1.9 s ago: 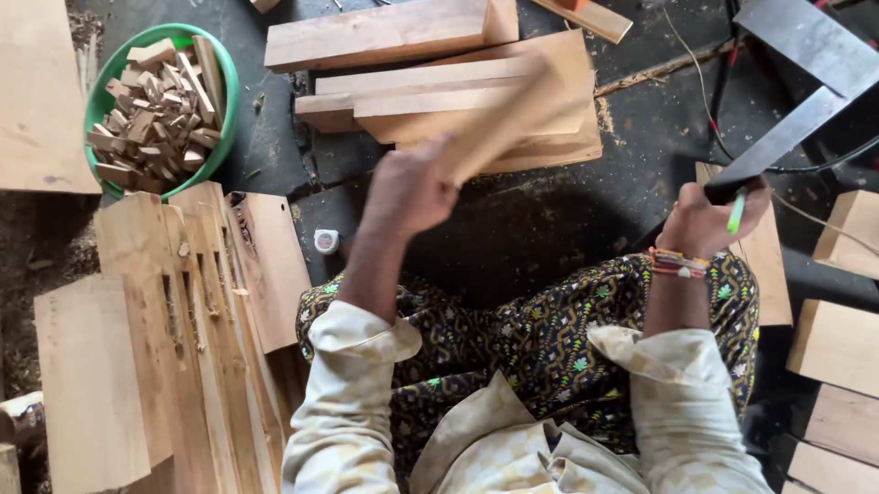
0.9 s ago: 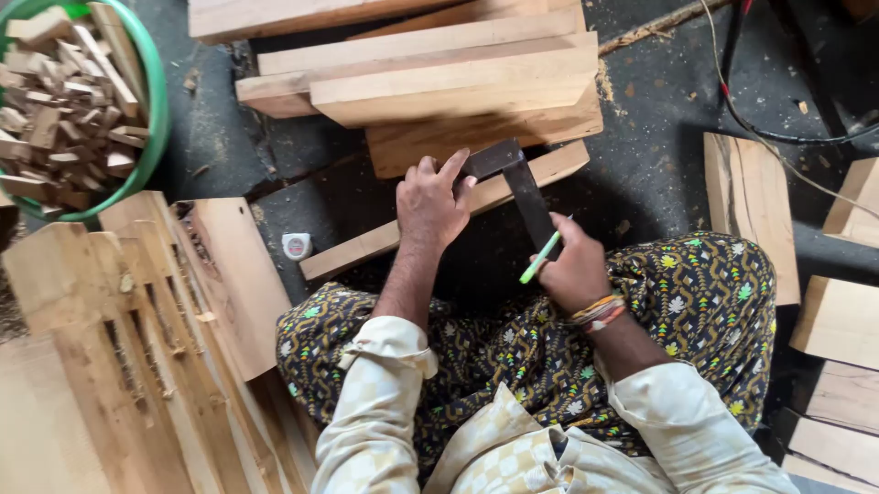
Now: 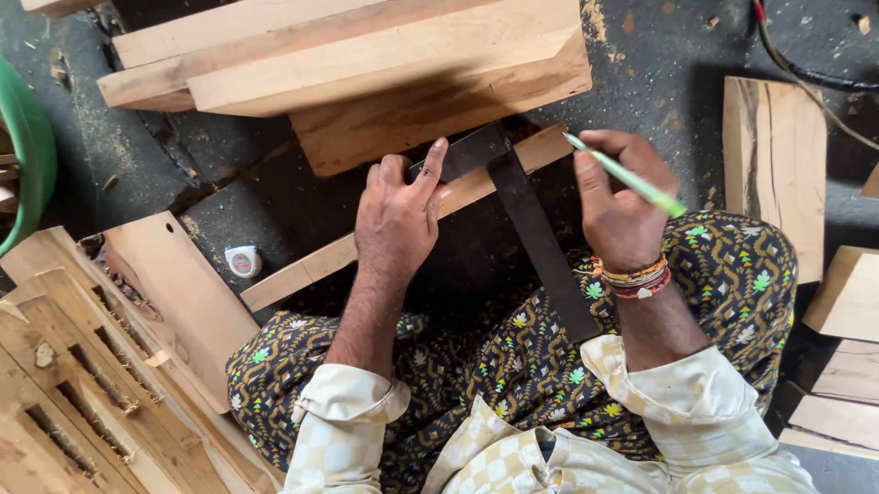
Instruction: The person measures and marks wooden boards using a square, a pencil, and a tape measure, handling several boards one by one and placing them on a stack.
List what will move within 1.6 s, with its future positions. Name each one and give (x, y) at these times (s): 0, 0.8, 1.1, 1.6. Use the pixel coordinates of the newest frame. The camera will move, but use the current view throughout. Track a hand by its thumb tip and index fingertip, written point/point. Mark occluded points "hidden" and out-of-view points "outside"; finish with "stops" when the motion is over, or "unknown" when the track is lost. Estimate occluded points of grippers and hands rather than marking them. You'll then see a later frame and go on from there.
green pencil: (625, 174) (599, 199) (603, 188) (591, 185)
right hand: (589, 150)/(588, 139) (571, 177)/(565, 175) (572, 163)/(565, 157) (559, 165)/(556, 156)

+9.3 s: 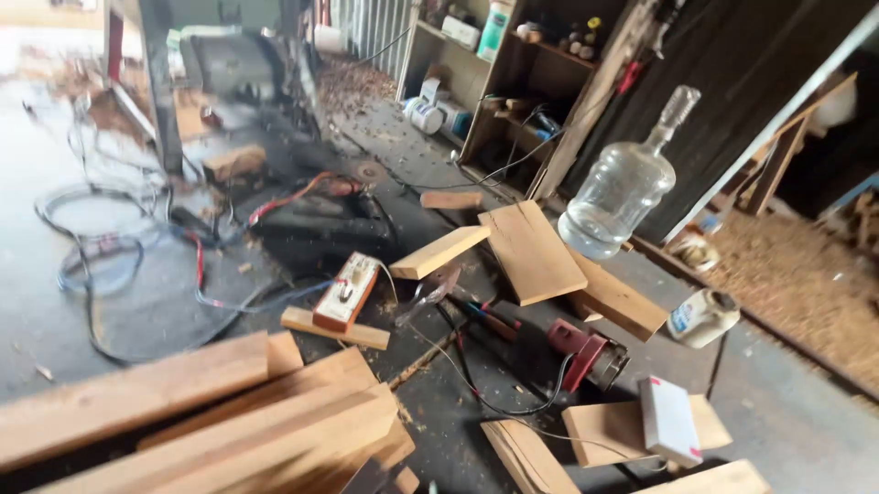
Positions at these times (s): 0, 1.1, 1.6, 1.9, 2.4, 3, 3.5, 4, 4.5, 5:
reddish-brown wooden board: hidden hidden hidden hidden (293, 483) (282, 476) (286, 468) (286, 452) (267, 457) (271, 445)
metal try square: hidden hidden hidden hidden (517, 425) (491, 444) (495, 438) (490, 435) (486, 438) (488, 425)
green pencil: hidden hidden hidden hidden (558, 451) (534, 472) (535, 466) (531, 461) (529, 465) (529, 451)

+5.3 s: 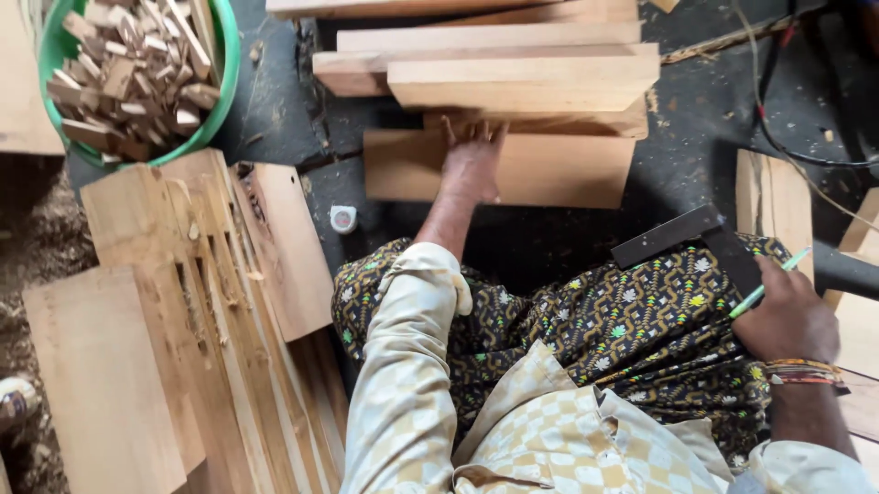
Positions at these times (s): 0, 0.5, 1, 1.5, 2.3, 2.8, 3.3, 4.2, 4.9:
reddish-brown wooden board: (497, 167) (496, 196) (499, 202) (499, 202) (492, 200) (502, 197) (492, 203) (489, 197) (471, 149)
metal try square: (721, 240) (751, 235) (768, 233) (733, 212) (725, 172) (725, 172) (725, 172) (725, 172) (724, 207)
green pencil: (769, 284) (775, 293) (786, 291) (769, 239) (528, 213) (628, 166) (563, 58) (521, 50) (723, 223)
wide pale wooden board: (522, 82) (522, 82) (522, 82) (522, 82) (522, 82) (522, 82) (507, 74) (500, 46) (505, 61)
light brown wooden board: (488, 37) (488, 37) (488, 37) (488, 37) (488, 37) (488, 37) (469, 26) (444, 26) (441, 40)
left hand: (493, 200)/(504, 117) (495, 217)/(506, 192) (486, 203)/(477, 162) (437, 219)/(426, 184) (453, 180)/(446, 161) (470, 205)/(453, 158) (495, 218)/(495, 161) (494, 230)/(525, 165) (465, 184)/(503, 130)
right hand: (751, 302)/(762, 259) (753, 295)/(776, 263) (756, 292)/(783, 261) (751, 269)/(766, 249) (511, 208)/(508, 205) (620, 155)/(636, 142) (538, 116)/(555, 43) (510, 59)/outside (721, 230)/(743, 223)

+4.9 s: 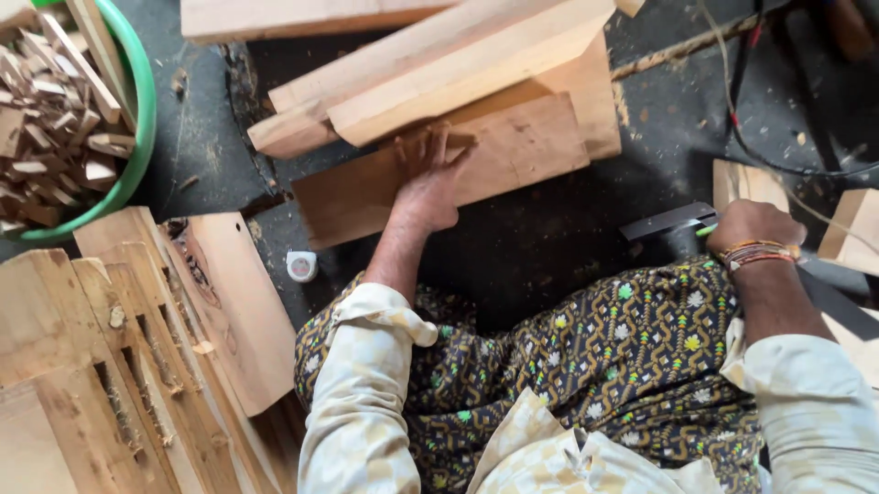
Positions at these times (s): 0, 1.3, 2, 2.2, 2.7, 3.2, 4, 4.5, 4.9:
reddish-brown wooden board: (442, 169) (442, 154) (451, 151) (455, 145) (458, 139) (469, 132) stops
metal try square: (721, 226) (587, 78) (566, 101) (571, 94) (560, 107) (549, 92) (508, 78) (536, 92) (535, 108)
green pencil: (714, 228) (583, 144) (605, 136) (604, 132) (601, 158) (561, 75) (503, 10) (631, 160) (594, 165)
wide pale wooden board: (474, 69) (465, 48) (470, 52) (470, 52) (470, 52) (475, 28) outside stops
pinkish wooden board with dark grain: (391, 75) (385, 48) (400, 43) (400, 43) (400, 43) (338, 67) (340, 42) (318, 43) (318, 43)
light brown wooden board: (398, 48) (394, 8) (420, 2) (420, 2) (420, 2) outside outside outside outside
left hand: (439, 208)/(477, 145) (449, 102)/(470, 75) (491, 136)/(477, 106) (493, 133)/(479, 105) (482, 145)/(473, 114) (472, 128)/(461, 98) (440, 106)/(425, 88) (467, 125)/(460, 96) (467, 134)/(460, 101)
right hand: (712, 237)/(735, 227) (550, 152)/(582, 120) (572, 137)/(605, 116) (590, 138)/(611, 112) (573, 160)/(607, 139) (548, 107)/(555, 51) (505, 67)/(496, 2) (599, 160)/(619, 136) (576, 162)/(584, 152)

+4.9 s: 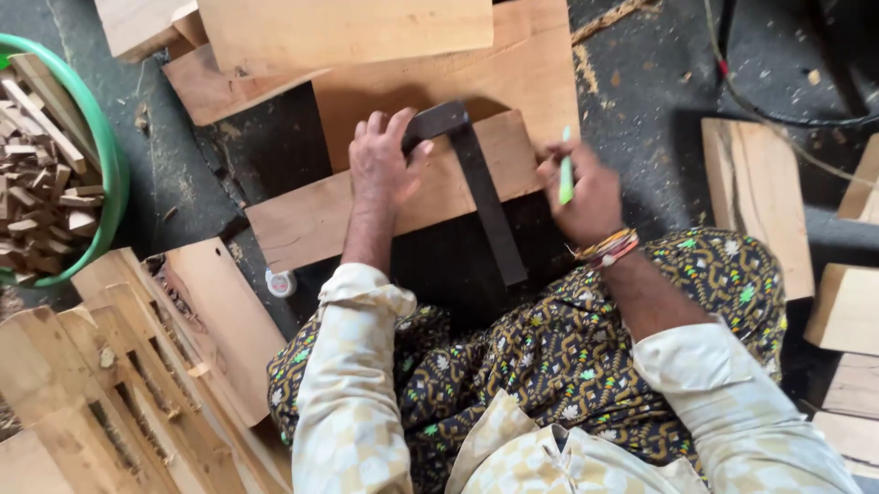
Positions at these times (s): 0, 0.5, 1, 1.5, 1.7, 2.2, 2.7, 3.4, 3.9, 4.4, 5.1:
reddish-brown wooden board: (396, 191) (396, 191) (396, 191) (396, 191) (396, 191) (396, 191) (396, 191) (404, 198) (413, 205) (387, 210) (384, 196)
metal try square: (466, 143) (474, 147) (474, 144) (473, 145) (470, 145) (467, 150) (466, 150) (408, 154) (337, 211) (387, 201) (409, 172)
green pencil: (566, 166) (566, 151) (518, 139) (505, 174) (524, 248) (568, 163) (525, 183) (543, 124) (552, 132) (462, 135) (477, 174)
left hand: (426, 146)/(410, 112) (429, 147)/(418, 114) (431, 145)/(419, 113) (427, 145)/(417, 114) (429, 145)/(416, 114) (435, 146)/(410, 120) (431, 146)/(411, 121) (373, 156)/(348, 148) (373, 236)/(389, 245) (433, 210)/(448, 210) (443, 190)/(469, 195)
right hand: (544, 166)/(554, 151) (554, 140)/(550, 130) (507, 141)/(506, 116) (490, 177)/(494, 159) (508, 257)/(518, 253) (558, 156)/(549, 156) (512, 184)/(507, 172) (512, 179)/(531, 108) (524, 166)/(535, 121) (492, 191)/(444, 135) (488, 203)/(461, 185)

